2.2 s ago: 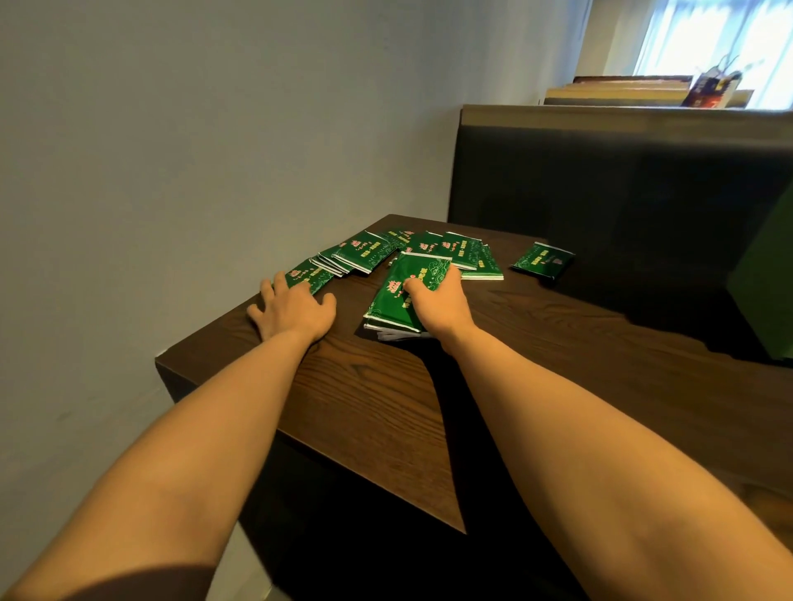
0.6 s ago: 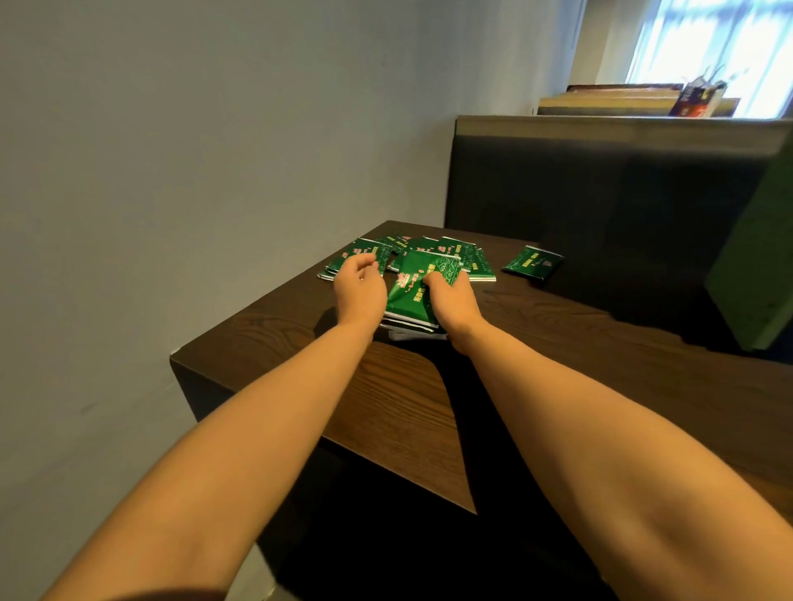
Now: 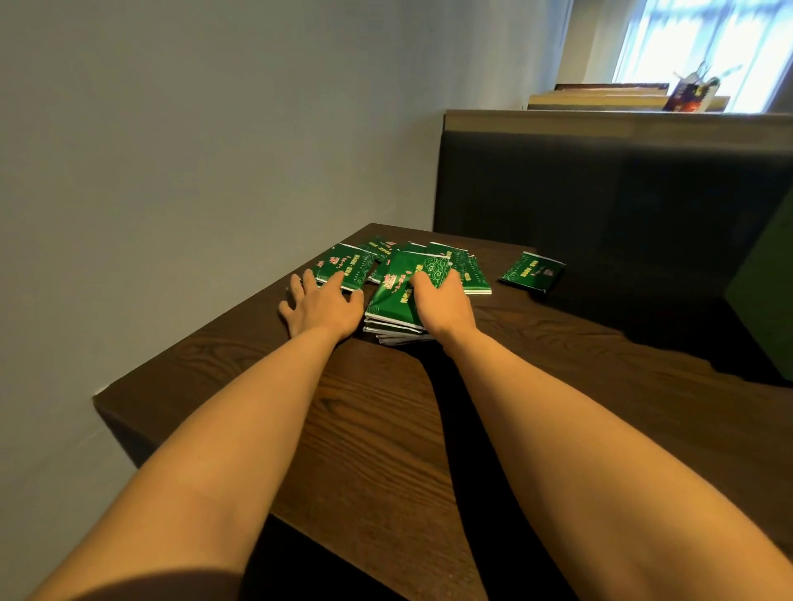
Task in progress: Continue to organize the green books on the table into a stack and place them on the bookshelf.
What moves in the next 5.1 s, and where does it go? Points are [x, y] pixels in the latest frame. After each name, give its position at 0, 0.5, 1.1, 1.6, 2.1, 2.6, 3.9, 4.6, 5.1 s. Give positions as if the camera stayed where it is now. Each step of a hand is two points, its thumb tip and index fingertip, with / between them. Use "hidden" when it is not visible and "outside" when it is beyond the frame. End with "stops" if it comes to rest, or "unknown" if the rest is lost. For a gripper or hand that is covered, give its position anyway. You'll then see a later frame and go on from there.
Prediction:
stack of green booklets: [405, 295] [407, 296] [478, 316] [557, 315] [610, 290] [604, 294] [607, 362] [582, 344] [546, 298]
green booklet: [346, 265] [342, 281] [430, 275] [570, 298] hidden hidden hidden hidden hidden
green booklet: [533, 271] [533, 271] [533, 271] [539, 272] [544, 272] [550, 284] [563, 300] [576, 315] hidden
left hand: [358, 289]/[340, 272] [324, 284]/[320, 271] [393, 279]/[395, 264] [520, 303]/[524, 297] [535, 297]/[532, 275] [531, 310]/[536, 295] [561, 329]/[547, 281] [530, 301]/[557, 297] [463, 279]/[459, 260]
right hand: [418, 272]/[437, 274] [419, 277]/[430, 278] [506, 287]/[527, 302] [550, 291]/[561, 304] [618, 269]/[625, 289] [615, 274]/[621, 292] [610, 338]/[643, 340] [588, 308]/[594, 326] [565, 276]/[576, 287]

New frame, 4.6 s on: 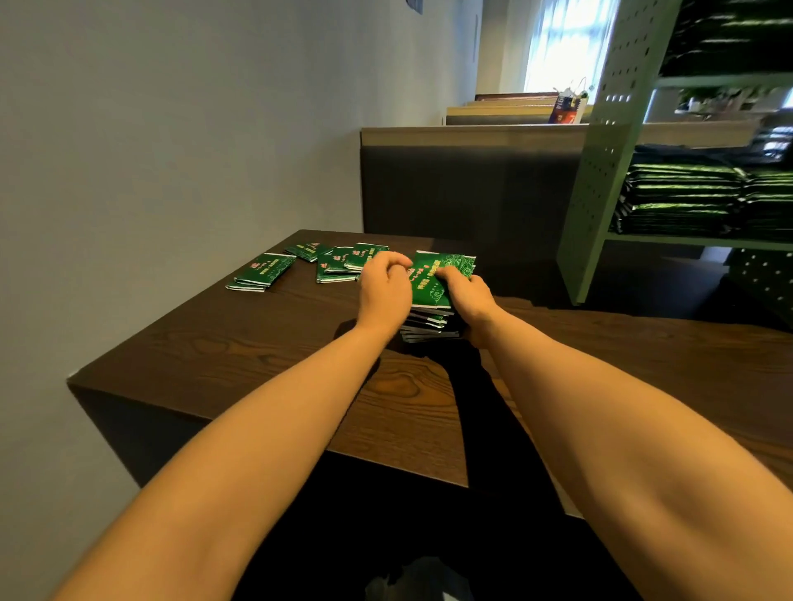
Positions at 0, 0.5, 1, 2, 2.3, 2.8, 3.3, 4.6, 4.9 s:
stack of green booklets: [434, 295] [425, 272] [424, 271] [443, 278] [435, 277] [420, 266] [418, 269] [433, 271] [428, 272]
left hand: [392, 268]/[410, 264] [365, 264]/[362, 251] [370, 265]/[363, 264] [412, 286]/[411, 286] [389, 288]/[401, 279] [358, 278]/[346, 259] [347, 266]/[351, 274] [384, 284]/[393, 272] [377, 283]/[391, 282]
right hand: [434, 270]/[449, 285] [432, 254]/[447, 262] [435, 253]/[450, 261] [435, 263]/[435, 276] [429, 261]/[423, 275] [412, 260]/[416, 259] [411, 254]/[421, 263] [435, 251]/[421, 264] [416, 256]/[431, 271]

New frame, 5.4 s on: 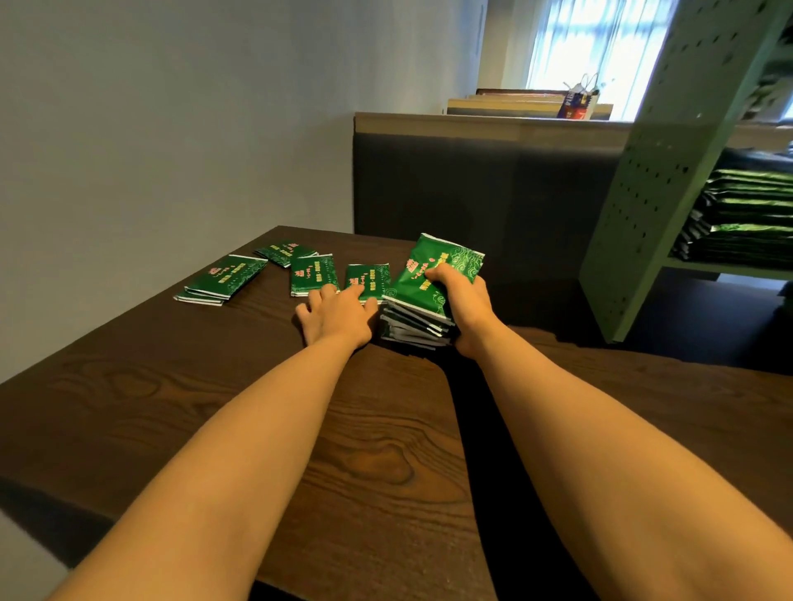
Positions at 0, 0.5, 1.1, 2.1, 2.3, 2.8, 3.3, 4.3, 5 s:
stack of green booklets: [430, 288] [436, 286] [471, 305] [467, 368] [449, 376] [416, 348] [388, 286] [397, 285] [403, 290]
green booklet: [313, 274] [313, 274] [313, 274] [313, 274] [313, 274] [313, 274] [311, 275] [332, 290] [361, 344]
left hand: [369, 297]/[359, 288] [355, 299]/[355, 284] [395, 324]/[406, 307] [479, 377]/[475, 341] [453, 388]/[471, 361] [409, 321]/[443, 334] [329, 290]/[315, 279] [316, 296]/[311, 285] [347, 309]/[361, 289]
right hand: [424, 276]/[443, 278] [430, 272]/[438, 277] [472, 291]/[473, 289] [468, 383]/[500, 301] [437, 420]/[490, 306] [400, 363]/[423, 315] [373, 282]/[393, 284] [387, 275]/[394, 288] [400, 286]/[375, 286]

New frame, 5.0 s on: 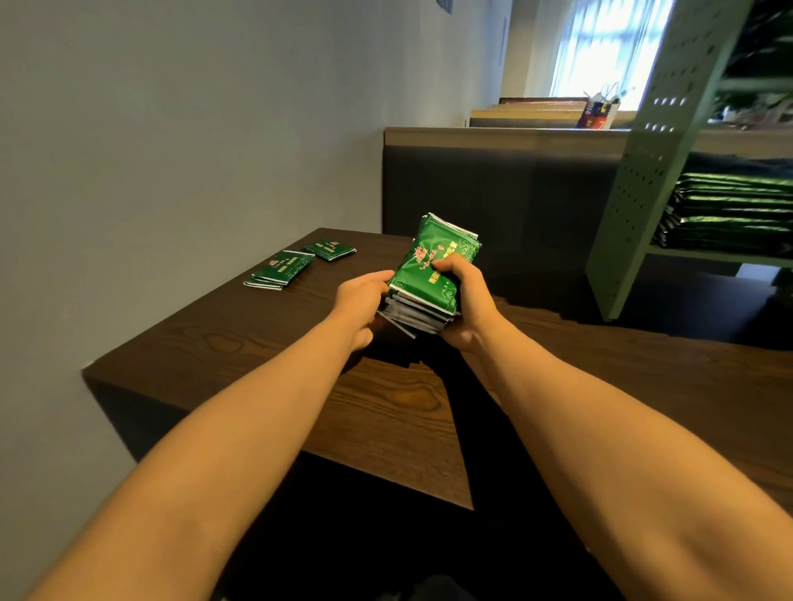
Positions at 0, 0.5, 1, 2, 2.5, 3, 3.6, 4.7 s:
stack of green booklets: [431, 273] [435, 295] [379, 283] [368, 265] [372, 280] [442, 305] [458, 298] [441, 301]
small bunch of green booklets: [279, 269] [279, 269] [279, 269] [285, 275] [314, 296] [384, 319] [398, 325] [360, 306]
left hand: [387, 289]/[398, 273] [407, 253]/[412, 291] [323, 253]/[332, 279] [282, 281]/[251, 273] [312, 302]/[296, 288] [379, 336]/[376, 311] [396, 303]/[409, 296] [343, 310]/[337, 297]
right hand: [430, 268]/[410, 270] [433, 292]/[414, 289] [366, 279]/[369, 281] [371, 259]/[354, 263] [357, 273]/[368, 278] [436, 299]/[425, 299] [473, 277]/[438, 280] [430, 284]/[432, 294]

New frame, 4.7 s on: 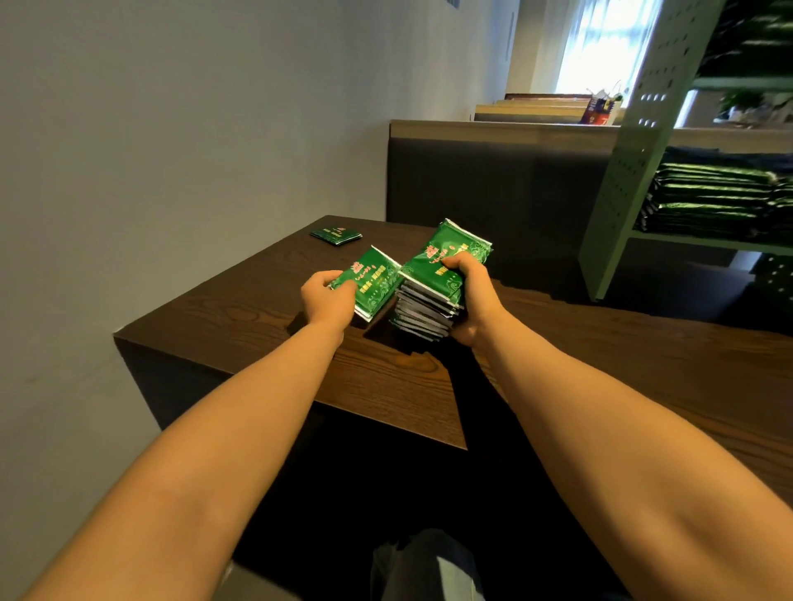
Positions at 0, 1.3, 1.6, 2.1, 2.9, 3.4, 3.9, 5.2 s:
stack of green booklets: [441, 278] [433, 275] [418, 259] [405, 227] [421, 257] [480, 295] stops
small bunch of green booklets: [367, 283] [432, 255] hidden hidden hidden hidden hidden hidden
green booklet: [336, 234] [336, 234] [336, 234] [338, 233] [375, 269] [418, 301] [421, 293] hidden
left hand: [351, 285]/[346, 273] [394, 262]/[405, 262] [353, 248]/[364, 253] [359, 248]/[340, 234] [370, 299]/[367, 279] [417, 313]/[413, 295] [425, 299]/[415, 296] [481, 263]/[475, 283]
right hand: [430, 260]/[433, 273] [423, 258]/[444, 270] [407, 239]/[430, 252] [398, 209]/[398, 226] [410, 238]/[423, 257] [478, 273]/[460, 291] [476, 272]/[456, 292] [480, 254]/[454, 289]

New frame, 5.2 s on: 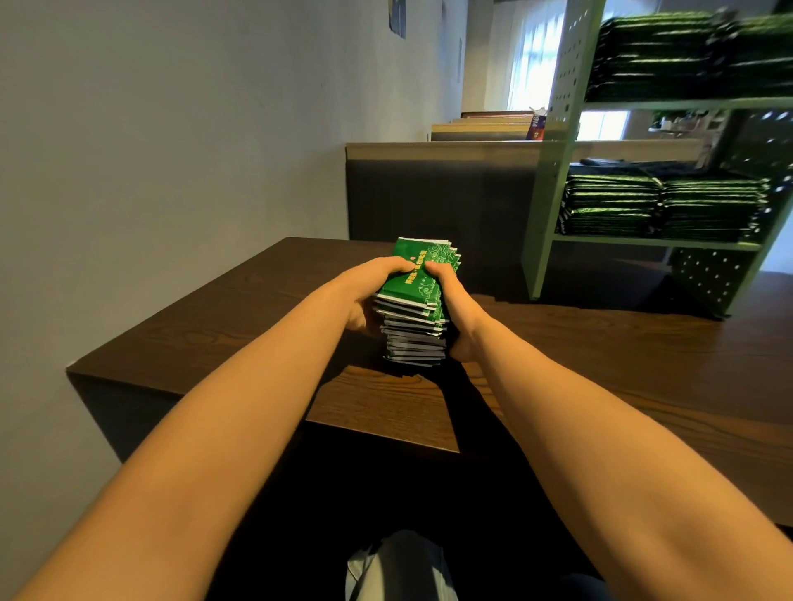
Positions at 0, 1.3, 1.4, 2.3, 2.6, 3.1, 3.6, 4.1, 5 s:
stack of green booklets: [418, 297] [430, 312] [431, 316] [430, 301] [456, 307] [456, 342] [456, 343] [465, 274] [435, 205]
left hand: [418, 271]/[417, 290] [426, 313]/[434, 271] [427, 318]/[436, 277] [416, 288]/[438, 277] [431, 315]/[431, 293] [440, 364]/[447, 311] [434, 356]/[447, 299] [456, 282]/[453, 301] [430, 214]/[430, 221]
right hand: [415, 264]/[401, 298] [436, 336]/[447, 272] [435, 342]/[447, 275] [408, 327]/[424, 284] [443, 329]/[455, 265] [458, 362]/[453, 306] [449, 357]/[454, 311] [455, 280]/[454, 288] [415, 195]/[409, 224]

